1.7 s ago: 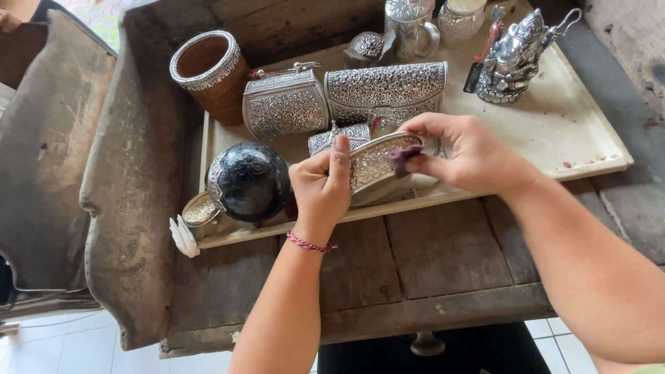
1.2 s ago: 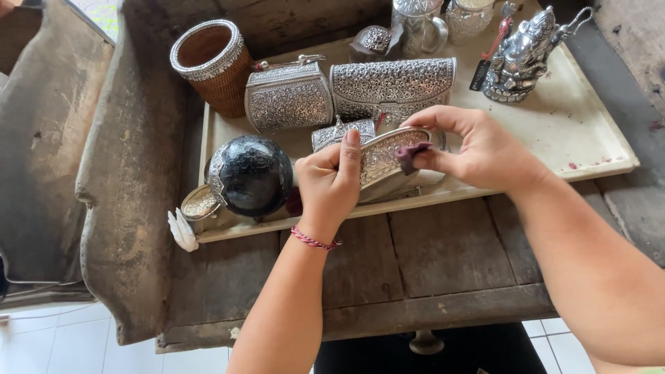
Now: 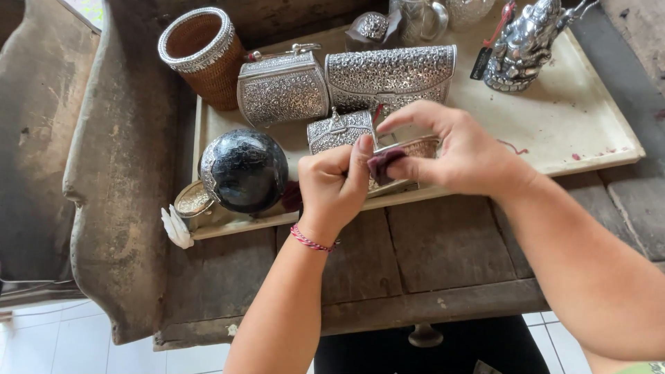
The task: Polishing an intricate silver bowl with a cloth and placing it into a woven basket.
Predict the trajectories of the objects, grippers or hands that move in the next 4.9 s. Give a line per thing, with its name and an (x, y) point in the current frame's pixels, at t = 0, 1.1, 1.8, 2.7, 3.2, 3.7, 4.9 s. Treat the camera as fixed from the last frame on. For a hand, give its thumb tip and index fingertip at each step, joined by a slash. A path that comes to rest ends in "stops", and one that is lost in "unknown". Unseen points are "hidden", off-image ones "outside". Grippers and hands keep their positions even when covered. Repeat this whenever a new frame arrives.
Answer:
embossed silver bowl: (400, 163) (378, 160) (389, 166) (394, 177) (395, 171) (389, 159) (401, 168)
maroon polishing cloth: (383, 164) (391, 152) (409, 162) (390, 163) (403, 149) (428, 134) (422, 144)
left hand: (365, 141)/(347, 184) (345, 134)/(338, 182) (360, 141)/(339, 187) (383, 174)/(364, 193) (365, 143)/(344, 189) (342, 134)/(327, 180) (375, 163)/(381, 168)
right hand: (389, 169)/(381, 131) (395, 161)/(398, 142) (409, 166)/(406, 152) (390, 167)/(387, 158) (407, 155)/(409, 151) (429, 133)/(426, 131) (429, 147)/(422, 144)

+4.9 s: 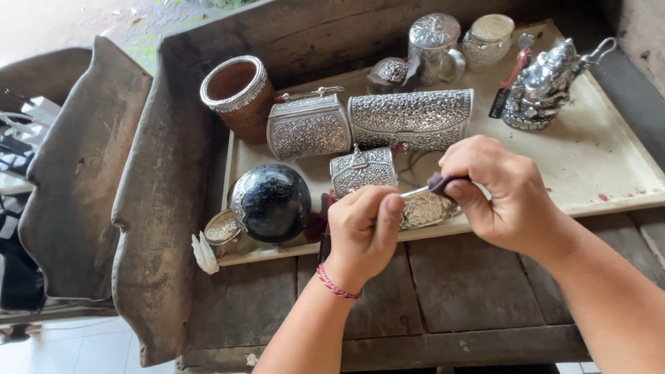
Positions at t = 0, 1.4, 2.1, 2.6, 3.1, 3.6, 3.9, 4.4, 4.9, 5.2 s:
embossed silver bowl: (421, 206) (399, 217) (404, 222) (406, 223) (395, 213) (392, 205) (402, 213) (406, 218) (398, 208) (394, 198)
maroon polishing cloth: (442, 184) (438, 202) (438, 214) (445, 217) (431, 209) (423, 210) (436, 209) (447, 209) (437, 200) (423, 198)
left hand: (396, 201)/(401, 204) (356, 185)/(344, 226) (373, 190)/(358, 230) (375, 191)/(358, 229) (410, 220)/(366, 227) (403, 205)/(353, 224) (386, 196)/(356, 226) (387, 202)/(358, 229) (368, 190)/(363, 223) (366, 188)/(372, 184)
right hand: (449, 188)/(441, 183) (437, 217)/(436, 202) (436, 224)/(434, 216) (437, 227)/(441, 224) (428, 215)/(426, 213) (424, 224)/(434, 211) (428, 222)/(430, 189) (443, 220)/(422, 206) (439, 200)/(430, 190) (434, 194)/(424, 193)

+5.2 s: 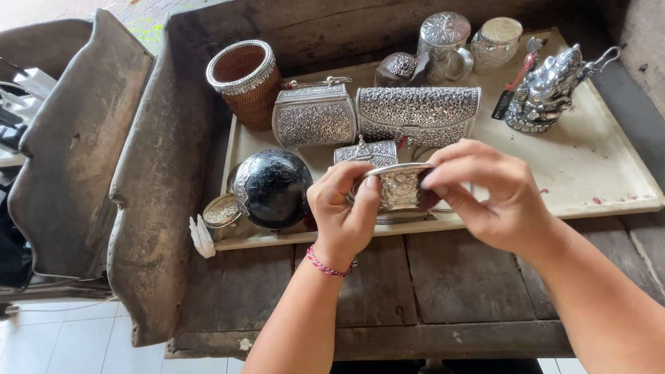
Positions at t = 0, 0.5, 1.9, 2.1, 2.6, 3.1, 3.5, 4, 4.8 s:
embossed silver bowl: (398, 189) (382, 196) (407, 212) (402, 214) (400, 214) (394, 212) (391, 210) (408, 206) (397, 211)
maroon polishing cloth: (427, 190) (417, 193) (426, 212) (434, 205) (433, 206) (428, 203) (416, 205) (421, 207) (440, 202)
left hand: (370, 178)/(376, 175) (341, 163)/(326, 205) (387, 190)/(371, 227) (371, 181)/(354, 220) (369, 182)/(356, 221) (362, 180)/(350, 218) (363, 177)/(356, 222) (382, 188)/(366, 224) (362, 182)/(351, 221)
right hand: (437, 188)/(428, 186) (415, 200)/(425, 194) (406, 227)/(418, 214) (429, 215)/(413, 202) (428, 215)/(419, 191) (422, 211)/(411, 175) (396, 225)/(395, 167) (401, 226)/(398, 158) (431, 217)/(425, 135)

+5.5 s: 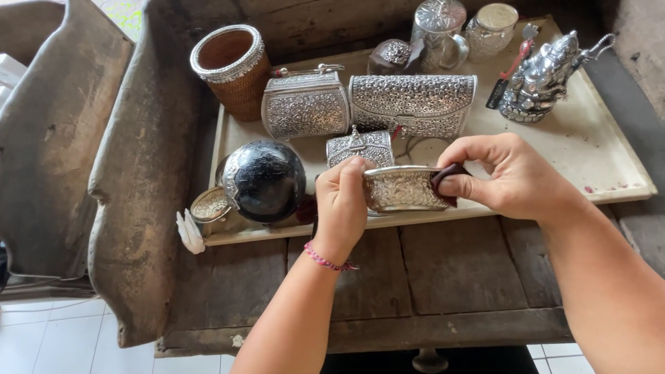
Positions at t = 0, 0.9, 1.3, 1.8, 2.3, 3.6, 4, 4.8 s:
maroon polishing cloth: (447, 182) (434, 188) (443, 185) (436, 184) (436, 182) (414, 190) (418, 190) (435, 188)
left hand: (356, 161)/(374, 183) (367, 164)/(353, 209) (367, 165)/(347, 205) (355, 160)/(342, 202) (353, 157)/(341, 198) (363, 166)/(346, 203) (357, 161)/(343, 200) (364, 167)/(347, 205)
right hand: (440, 187)/(436, 178) (427, 196)/(422, 166) (439, 194)/(433, 166) (431, 197)/(425, 147) (429, 196)/(423, 143) (404, 201)/(397, 156) (409, 212)/(399, 155) (432, 201)/(419, 170)

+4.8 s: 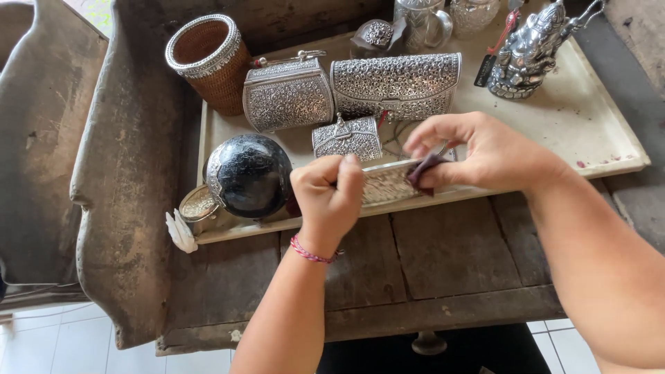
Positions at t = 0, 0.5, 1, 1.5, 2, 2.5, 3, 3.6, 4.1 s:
embossed silver bowl: (384, 182) (392, 169) (395, 181) (403, 178) (392, 177) (386, 172) (393, 166) (412, 184) (392, 183)
maroon polishing cloth: (424, 172) (441, 156) (437, 169) (413, 175) (405, 175) (405, 179) (443, 149) (425, 185) (421, 176)
left hand: (349, 156)/(334, 196) (344, 146)/(336, 182) (377, 158)/(343, 194) (389, 161)/(359, 198) (377, 152)/(349, 194) (357, 141)/(342, 189) (343, 144)/(342, 183) (391, 166)/(388, 204) (365, 157)/(356, 199)
right hand: (421, 186)/(407, 155) (433, 164)/(430, 153) (429, 180)/(424, 170) (399, 189)/(408, 182) (394, 192)/(395, 164) (384, 198)/(383, 164) (438, 160)/(430, 144) (405, 203)/(414, 191) (413, 190)/(411, 165)

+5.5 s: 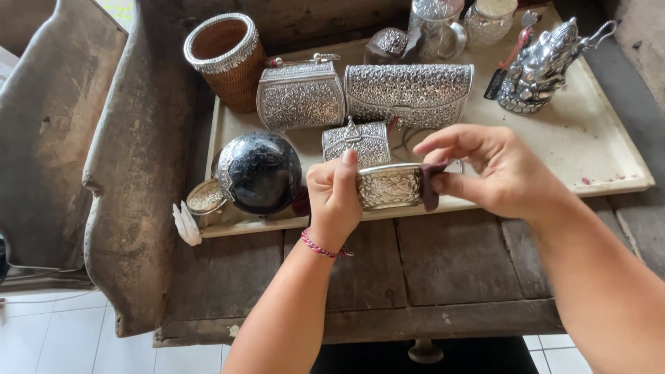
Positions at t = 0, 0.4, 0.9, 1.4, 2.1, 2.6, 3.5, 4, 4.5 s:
embossed silver bowl: (390, 186) (385, 181) (399, 185) (394, 194) (396, 188) (389, 170) (392, 189) (398, 194) (414, 188)
maroon polishing cloth: (431, 184) (414, 183) (418, 180) (418, 191) (416, 187) (413, 154) (430, 189) (426, 195) (475, 120)
left hand: (349, 154)/(335, 195) (399, 195)/(346, 191) (400, 183)/(363, 198) (377, 171)/(350, 199) (382, 163)/(359, 200) (370, 157)/(340, 192) (375, 165)/(348, 195) (396, 177)/(360, 200) (404, 180)/(385, 189)
right hand: (432, 187)/(420, 154) (414, 188)/(413, 169) (407, 203)/(412, 188) (415, 200)/(415, 195) (412, 198)/(404, 178) (418, 178)/(414, 161) (411, 198)/(424, 194) (414, 205)/(437, 198) (475, 124)/(471, 114)

